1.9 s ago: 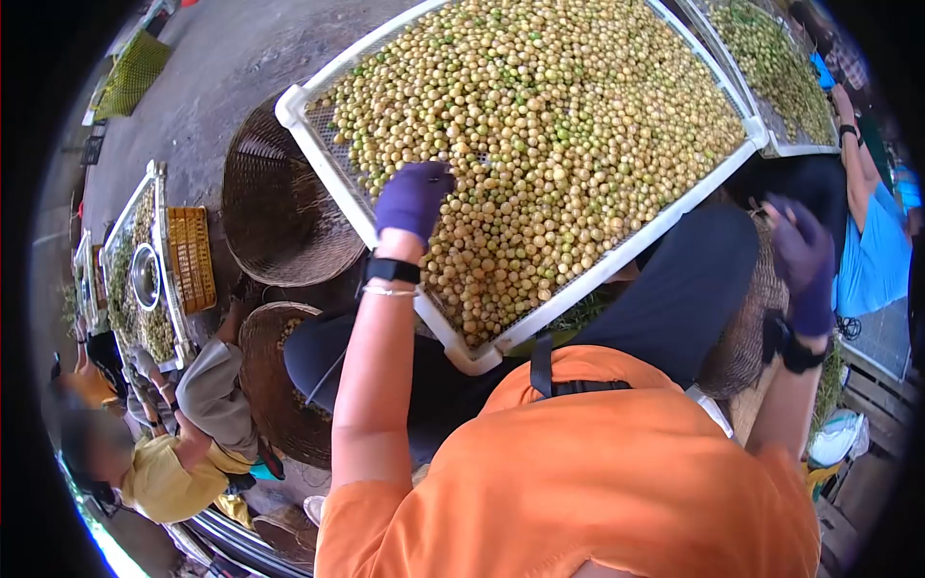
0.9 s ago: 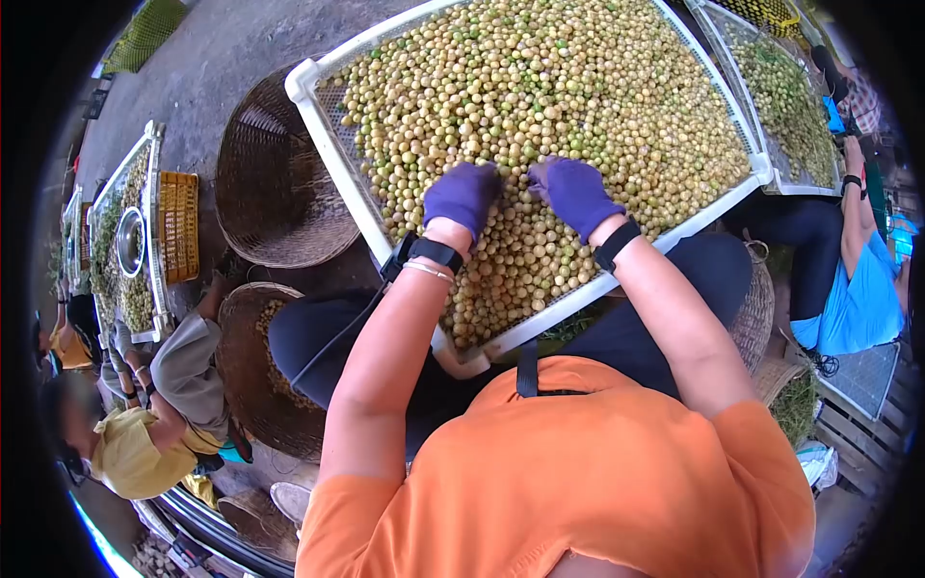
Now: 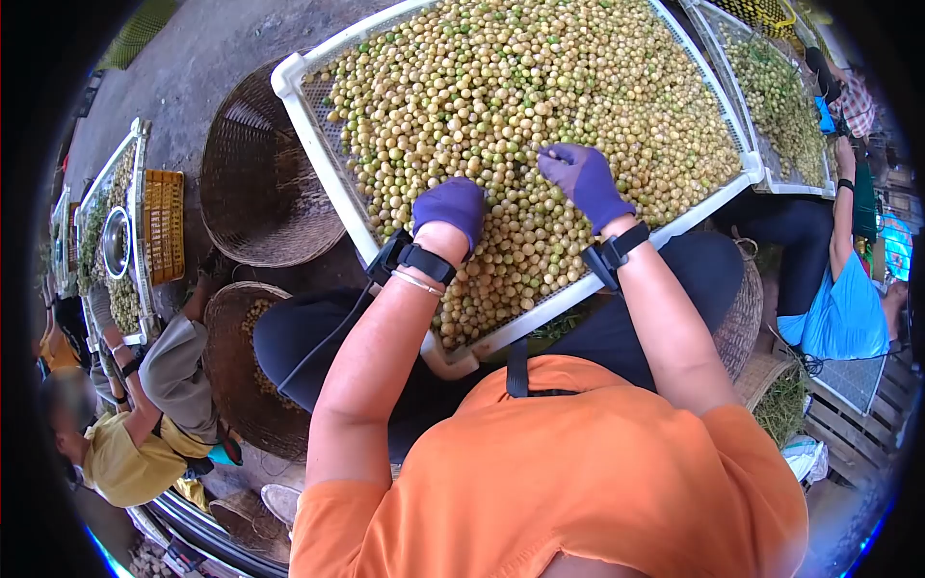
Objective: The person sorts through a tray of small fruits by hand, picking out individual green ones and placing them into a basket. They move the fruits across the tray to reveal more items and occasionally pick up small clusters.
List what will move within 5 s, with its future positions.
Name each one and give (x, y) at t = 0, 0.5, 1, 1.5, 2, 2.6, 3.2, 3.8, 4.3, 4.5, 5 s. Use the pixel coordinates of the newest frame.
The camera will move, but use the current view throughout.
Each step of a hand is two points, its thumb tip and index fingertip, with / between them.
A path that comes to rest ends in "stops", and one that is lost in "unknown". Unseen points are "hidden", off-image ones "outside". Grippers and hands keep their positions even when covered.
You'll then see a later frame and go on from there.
handful of green fruits: hidden (510, 176) (578, 159) hidden hidden hidden hidden hidden (517, 207) (511, 210) (568, 219)
small bunch of green fruits: hidden (434, 183) hidden hidden hidden hidden hidden hidden (456, 193) hidden hidden
left hand: (469, 203)/(463, 203) (445, 154)/(456, 168) (472, 189)/(469, 187) (469, 190)/(465, 188) (450, 157)/(455, 166) (478, 205)/(481, 199) (428, 182)/(419, 188) (399, 174)/(397, 177) (442, 160)/(455, 168) (499, 187)/(508, 186) (522, 176)/(531, 170)
right hand: (537, 159)/(541, 159) (508, 172)/(522, 172) (577, 134)/(561, 135) (505, 178)/(521, 173) (572, 196)/(575, 214) (518, 186)/(524, 181) (510, 197)/(516, 196) (510, 191)/(514, 184) (522, 172)/(503, 185) (537, 179)/(494, 184) (594, 184)/(570, 193)

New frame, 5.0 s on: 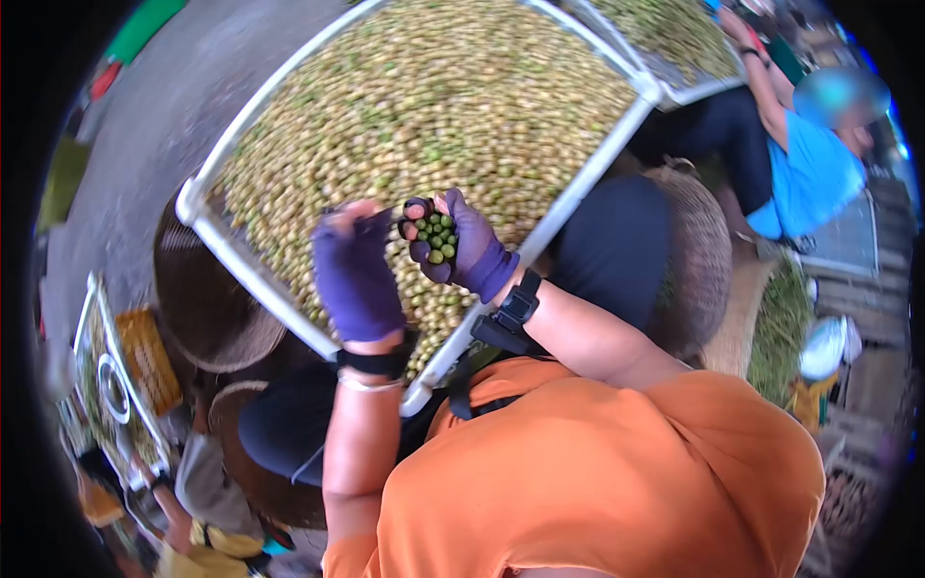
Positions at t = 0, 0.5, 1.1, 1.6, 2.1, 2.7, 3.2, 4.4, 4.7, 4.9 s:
handful of green fruits: (435, 236) (699, 260) hidden hidden hidden hidden hidden hidden hidden hidden
left hand: (363, 223)/(368, 214) (315, 254)/(323, 254) (333, 255)/(321, 249) (267, 301)/(266, 304) (278, 265)/(275, 268) (262, 239)/(259, 246) (265, 253)/(265, 254) (278, 234)/(278, 239) (283, 240)/(283, 243) (264, 230)/(271, 239)
right hand: (447, 191)/(425, 212) (713, 246)/(716, 239) (387, 213)/(380, 199) (386, 240)/(388, 229) (366, 229)/(368, 218) (380, 243)/(373, 230) (374, 200)/(357, 193) (368, 224)/(367, 214) (383, 183)/(383, 186) (383, 226)/(383, 216)

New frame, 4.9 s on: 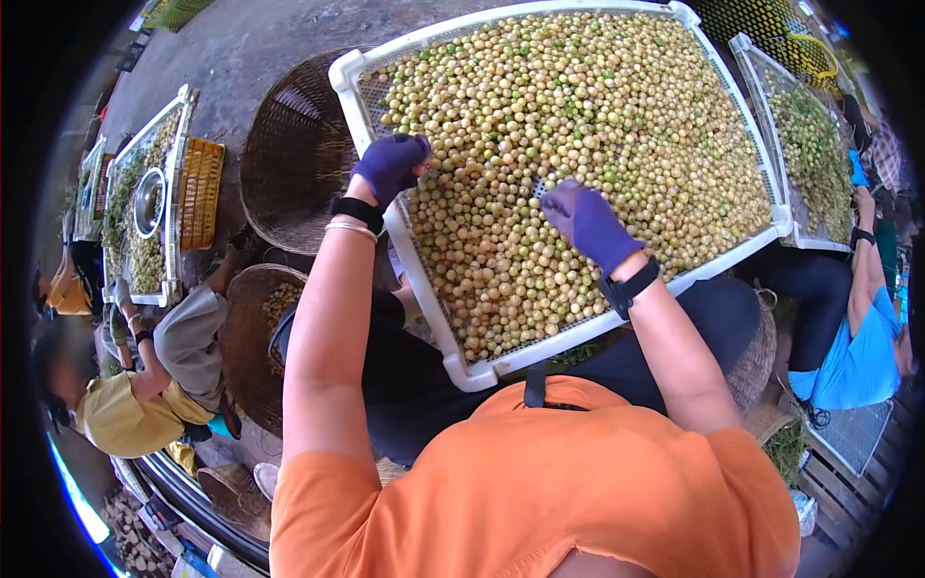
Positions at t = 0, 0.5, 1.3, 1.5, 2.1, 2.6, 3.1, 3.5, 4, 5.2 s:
handful of green fruits: hidden hidden hidden hidden hidden hidden hidden (516, 154) (524, 176) hidden
left hand: (426, 144)/(426, 156) (414, 149)/(413, 152) (421, 158)/(421, 159) (435, 131)/(440, 141) (517, 156)/(510, 155) (566, 161)/(565, 162) (551, 172)/(542, 168) (531, 132)/(539, 137) (536, 145)/(540, 162) (525, 172)/(520, 170)
right hand: (546, 213)/(547, 203) (551, 202)/(558, 209) (554, 151)/(557, 146) (550, 153)/(555, 151) (580, 144)/(576, 139) (586, 164)/(585, 164) (578, 169)/(576, 173) (579, 170)/(577, 174) (598, 158)/(596, 168) (618, 178)/(627, 176)

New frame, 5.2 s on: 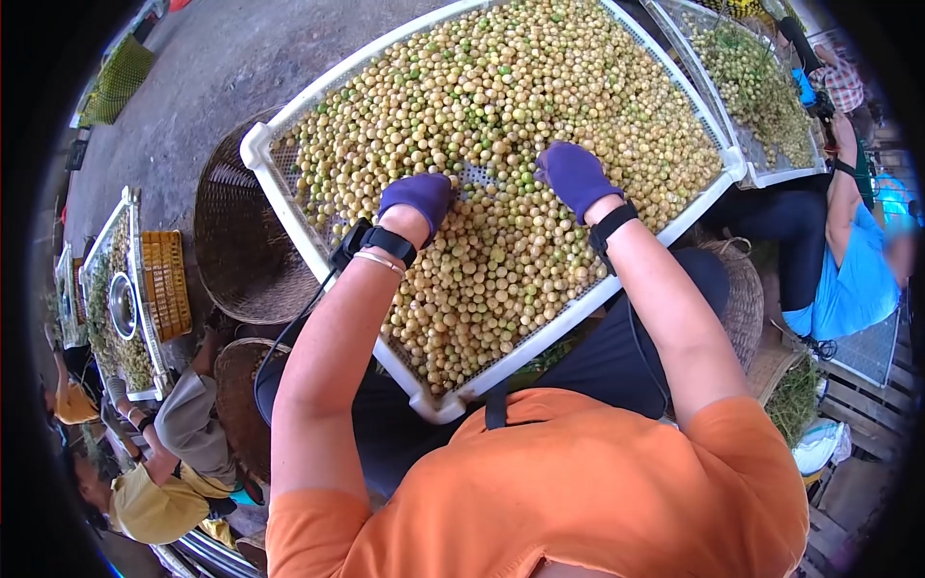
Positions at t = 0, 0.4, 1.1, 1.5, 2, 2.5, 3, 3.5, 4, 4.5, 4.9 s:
handful of green fruits: hidden hidden (402, 178) (404, 190) (407, 204) (410, 219) (456, 251) (443, 264) (425, 283) (424, 155) hidden
pale yellow fruit: hidden hidden hidden hidden hidden hidden (474, 212) (765, 261) hidden hidden hidden
left hand: (439, 199)/(436, 197) (437, 208)/(444, 205) (405, 151)/(418, 150) (435, 193)/(430, 190) (415, 190)/(404, 203) (422, 188)/(422, 206) (458, 253)/(465, 247) (401, 199)/(417, 189) (416, 245)/(434, 243) (429, 119)/(447, 110) (451, 184)/(444, 186)
right hand: (539, 175)/(548, 169) (549, 166)/(554, 164) (554, 166)/(562, 161) (554, 174)/(556, 174) (554, 174)/(555, 173) (547, 158)/(552, 154) (494, 219)/(486, 207) (762, 271)/(760, 264) (713, 436)/(715, 440) (596, 124)/(582, 122) (518, 189)/(514, 181)

